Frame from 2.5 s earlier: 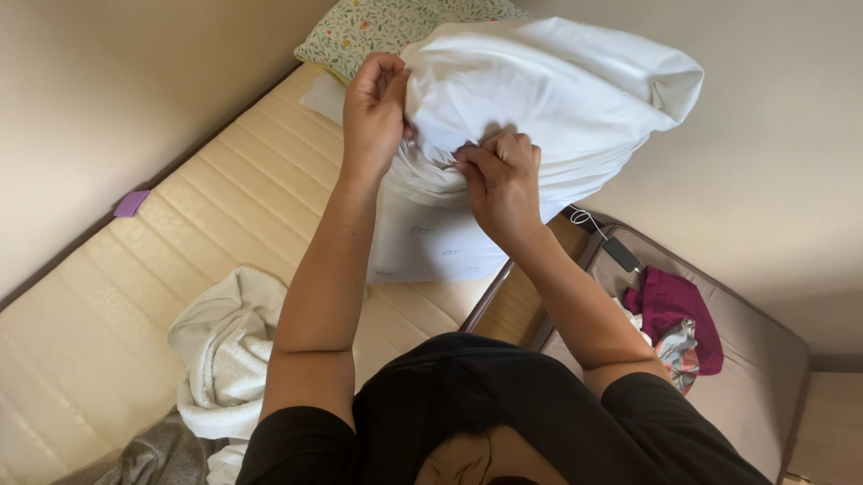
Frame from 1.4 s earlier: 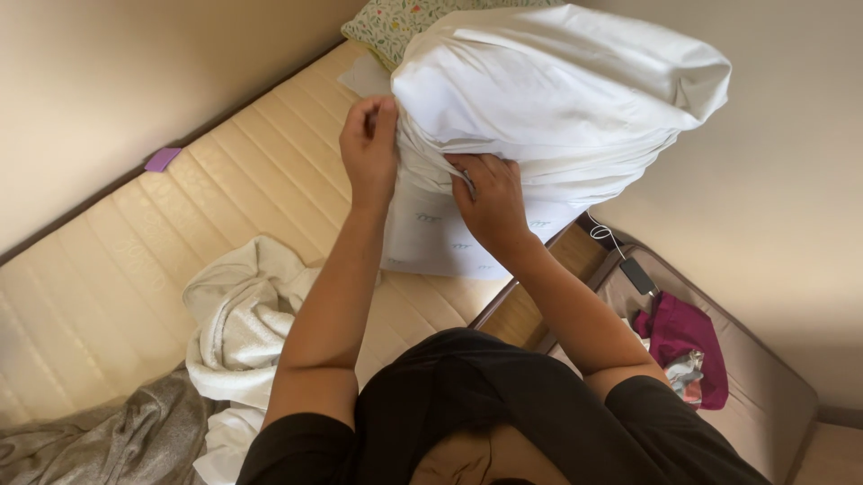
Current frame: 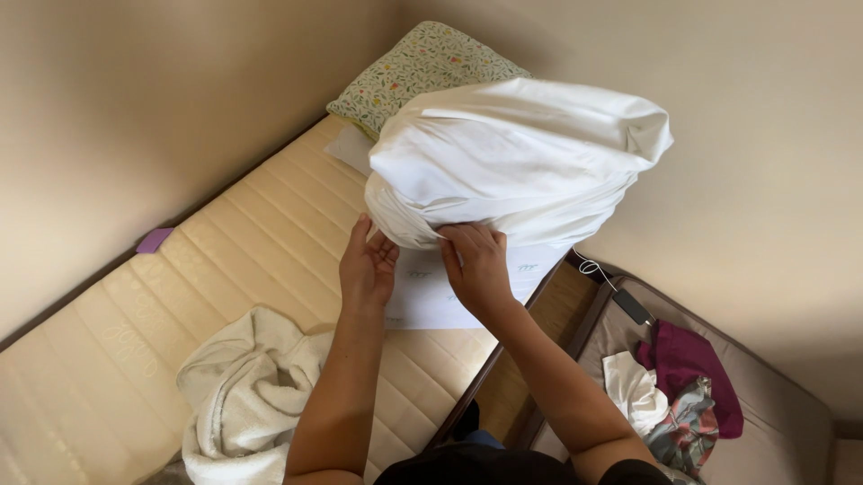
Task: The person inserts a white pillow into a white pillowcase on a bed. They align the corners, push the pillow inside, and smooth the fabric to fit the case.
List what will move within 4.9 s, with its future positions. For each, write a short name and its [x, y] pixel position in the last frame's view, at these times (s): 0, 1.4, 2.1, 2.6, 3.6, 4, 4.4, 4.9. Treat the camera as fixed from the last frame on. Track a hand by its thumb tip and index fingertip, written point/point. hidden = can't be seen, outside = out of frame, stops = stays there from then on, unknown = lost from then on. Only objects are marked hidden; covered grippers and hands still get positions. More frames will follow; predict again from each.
white pillowcase: [512, 159] [522, 179] [502, 149] [514, 153] [511, 162] [500, 169] [483, 168] [452, 156]
white pillow with small logos: [438, 280] [444, 310] [422, 288] [424, 289] [429, 299] [426, 300] [416, 301] [426, 290]
left hand: [367, 212]/[373, 224] [396, 230]/[410, 230] [378, 202]/[392, 204] [384, 205]/[385, 206] [376, 169]/[387, 170] [363, 179]/[366, 189] [340, 195]/[342, 203] [344, 213]/[348, 205]
right hand: [441, 240]/[438, 237] [432, 239]/[447, 237] [441, 181]/[444, 176] [455, 183]/[459, 180] [439, 178]/[449, 173] [425, 178]/[433, 182] [376, 184]/[373, 184] [427, 171]/[438, 134]

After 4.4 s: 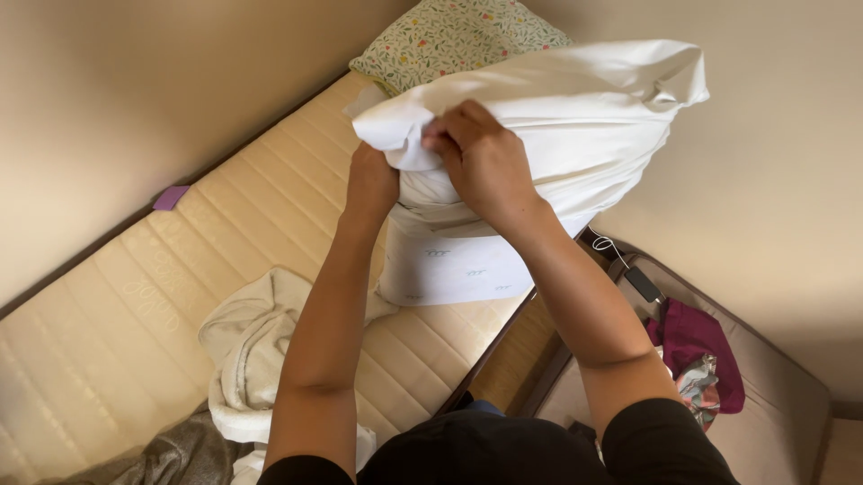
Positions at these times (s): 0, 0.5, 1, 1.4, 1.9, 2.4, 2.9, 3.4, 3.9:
white pillowcase: [539, 128] [508, 115] [493, 105] [491, 92] [501, 118] [523, 153] [526, 166] [522, 164] [546, 173]
white pillow with small logos: [461, 261] [472, 251] [477, 248] [476, 235] [490, 251] [477, 279] [477, 291] [485, 292] [533, 295]
left hand: [384, 153]/[385, 162] [392, 170]/[396, 163] [432, 168]/[444, 175] [436, 172]/[432, 150] [453, 225]/[463, 222] [441, 225]/[445, 218] [463, 231]/[458, 227] [433, 242]/[446, 236] [552, 194]/[538, 176]
right hand: [435, 138]/[432, 139] [482, 129]/[495, 91] [500, 116]/[495, 114] [496, 135]/[493, 138] [456, 129]/[456, 93] [478, 83]/[487, 85] [442, 183]/[454, 145] [455, 187]/[466, 146] [566, 176]/[553, 162]

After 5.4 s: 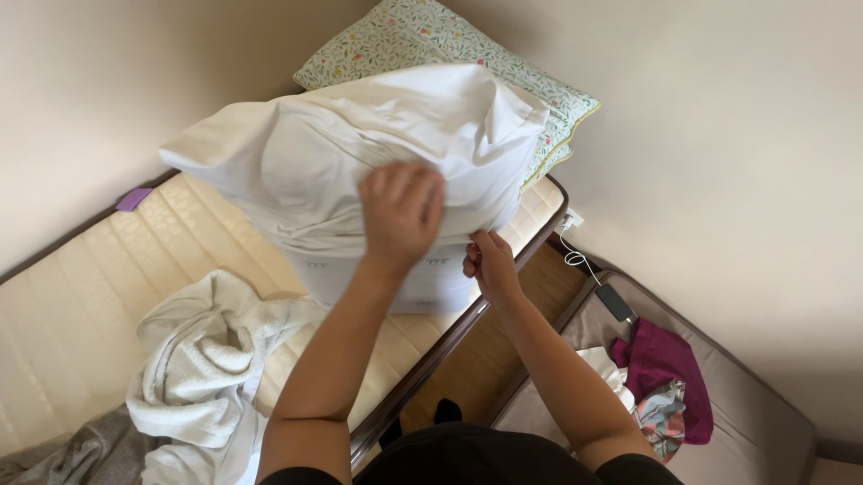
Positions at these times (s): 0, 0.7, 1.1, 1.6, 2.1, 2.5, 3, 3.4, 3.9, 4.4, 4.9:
white pillowcase: [378, 155] [371, 140] [345, 155] [238, 175] [184, 191] [168, 195] [190, 176] [186, 173] [178, 173] [229, 147] [234, 160]
white pillow with small logos: [411, 276] [373, 265] [358, 277] [367, 291] [340, 304] [335, 302] [343, 296] [335, 295] [325, 300] [335, 296] [345, 299]
left hand: [444, 186]/[436, 181] [462, 204]/[460, 212] [442, 214]/[440, 214] [368, 191]/[346, 163] [323, 183]/[324, 163] [303, 174]/[301, 179] [312, 180]/[323, 181] [267, 179]/[281, 181] [293, 175]/[302, 181] [316, 175]/[316, 173] [347, 192]/[353, 199]
right hand: [471, 233]/[474, 243] [525, 164]/[529, 160] [502, 149]/[494, 153] [406, 181]/[399, 194] [351, 197]/[347, 207] [347, 191]/[342, 199] [364, 179]/[365, 181] [381, 209]/[385, 215] [338, 165]/[350, 171] [371, 219]/[378, 235] [395, 166]/[396, 182]

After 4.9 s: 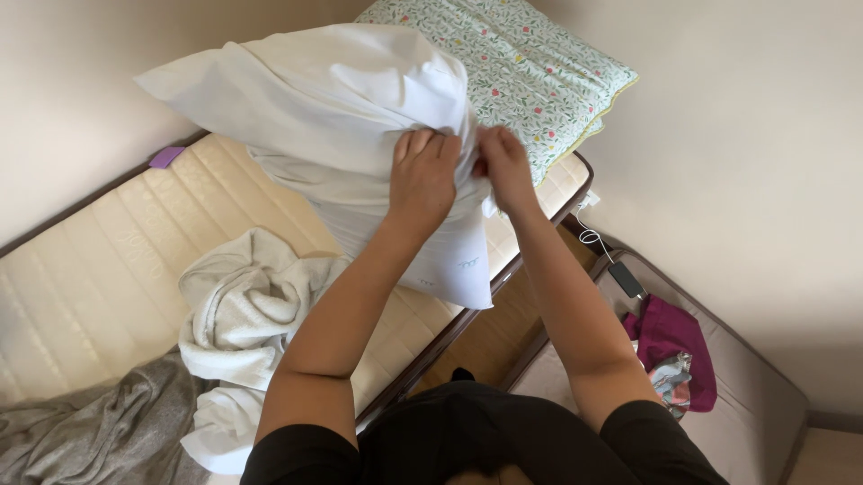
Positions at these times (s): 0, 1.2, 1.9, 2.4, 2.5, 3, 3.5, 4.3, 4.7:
white pillowcase: [337, 115] [328, 136] [363, 141] [381, 126] [386, 120] [390, 118] [414, 113] [425, 118] [425, 119]
white pillow with small logos: [431, 253] [432, 260] [439, 263] [430, 256] [432, 255] [402, 248] [430, 247] [418, 252] [401, 249]
left hand: [452, 147]/[453, 155] [433, 175]/[433, 176] [452, 186]/[452, 189] [461, 190]/[457, 196] [461, 189]/[459, 193] [482, 185]/[478, 190] [412, 163]/[416, 168] [411, 182]/[420, 180] [368, 154]/[386, 149]
right hand: [482, 128]/[478, 144] [473, 129]/[471, 114] [502, 147]/[500, 146] [497, 160]/[517, 153] [498, 161]/[524, 151] [510, 175]/[520, 160] [538, 174]/[544, 165] [442, 187]/[438, 181] [430, 186]/[431, 176]

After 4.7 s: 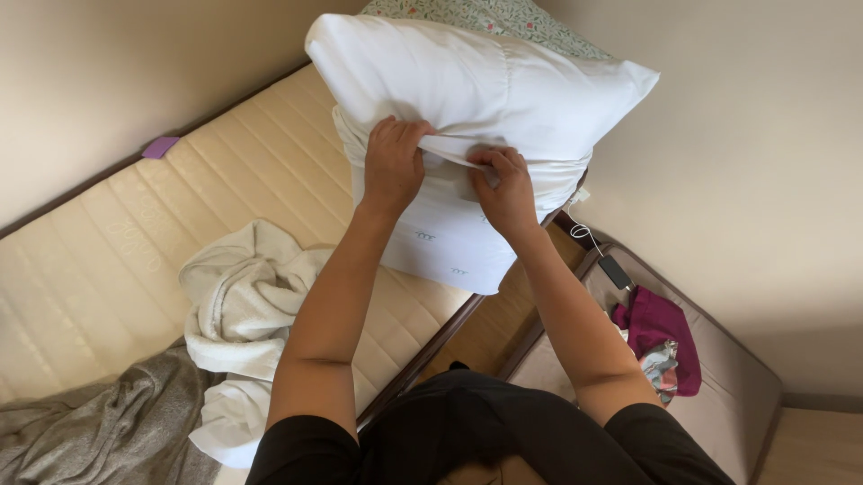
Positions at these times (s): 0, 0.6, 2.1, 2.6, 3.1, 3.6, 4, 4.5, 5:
white pillowcase: [472, 105] [482, 117] [502, 163] [416, 149] [393, 127] [413, 132] [438, 142] [448, 137] [456, 150]
white pillow with small logos: [442, 232] [433, 241] [436, 264] [419, 310] [376, 286] [385, 283] [391, 280] [401, 272] [394, 273]
left hand: [413, 138]/[431, 133] [428, 169]/[439, 165] [380, 111]/[392, 112] [359, 166]/[370, 158] [371, 180]/[382, 181] [371, 176]/[375, 183] [396, 146]/[407, 153] [386, 140]/[388, 144] [421, 128]/[426, 122]
right hand: [472, 171]/[473, 161] [428, 114]/[435, 84] [493, 167]/[489, 170] [442, 86]/[440, 96] [441, 94]/[436, 101] [477, 153]/[470, 145] [490, 149]/[488, 152] [510, 156]/[499, 170] [531, 154]/[515, 154]

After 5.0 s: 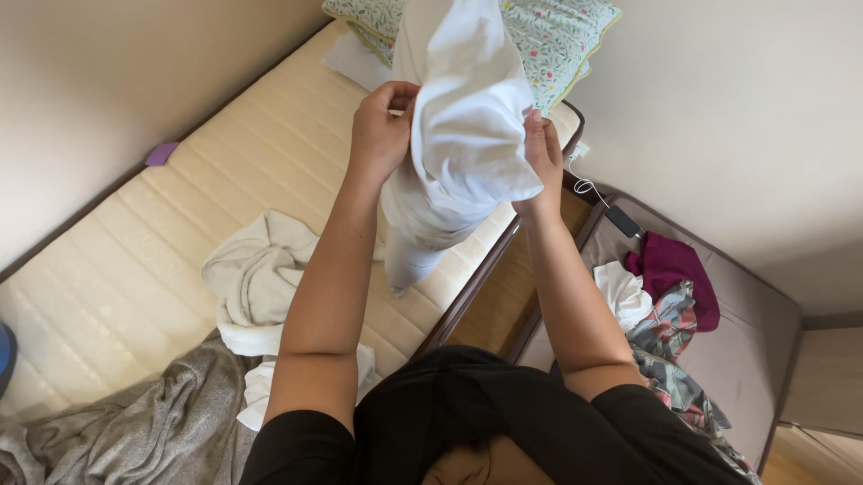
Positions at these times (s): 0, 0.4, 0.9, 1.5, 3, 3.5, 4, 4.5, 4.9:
white pillowcase: [458, 121] [454, 118] [435, 126] [454, 77] [447, 44] [467, 49] [459, 56] [454, 47] [449, 66]
white pillow with small logos: [411, 259] [412, 265] [418, 269] [420, 233] [432, 207] [443, 216] [451, 222] [439, 206] [438, 221]
left hand: [418, 103]/[422, 96] [388, 112]/[385, 121] [426, 203]/[413, 187] [438, 136]/[446, 131] [459, 116]/[444, 125] [461, 145]/[477, 147] [467, 145]/[480, 155] [436, 74]/[433, 46] [431, 72]/[424, 52]
right hand: [538, 114]/[521, 117] [527, 134]/[521, 144] [501, 155]/[499, 149] [474, 150]/[487, 138] [467, 100]/[489, 103] [499, 59]/[537, 31] [518, 48]/[534, 46] [492, 77]/[504, 50] [508, 66]/[505, 63]

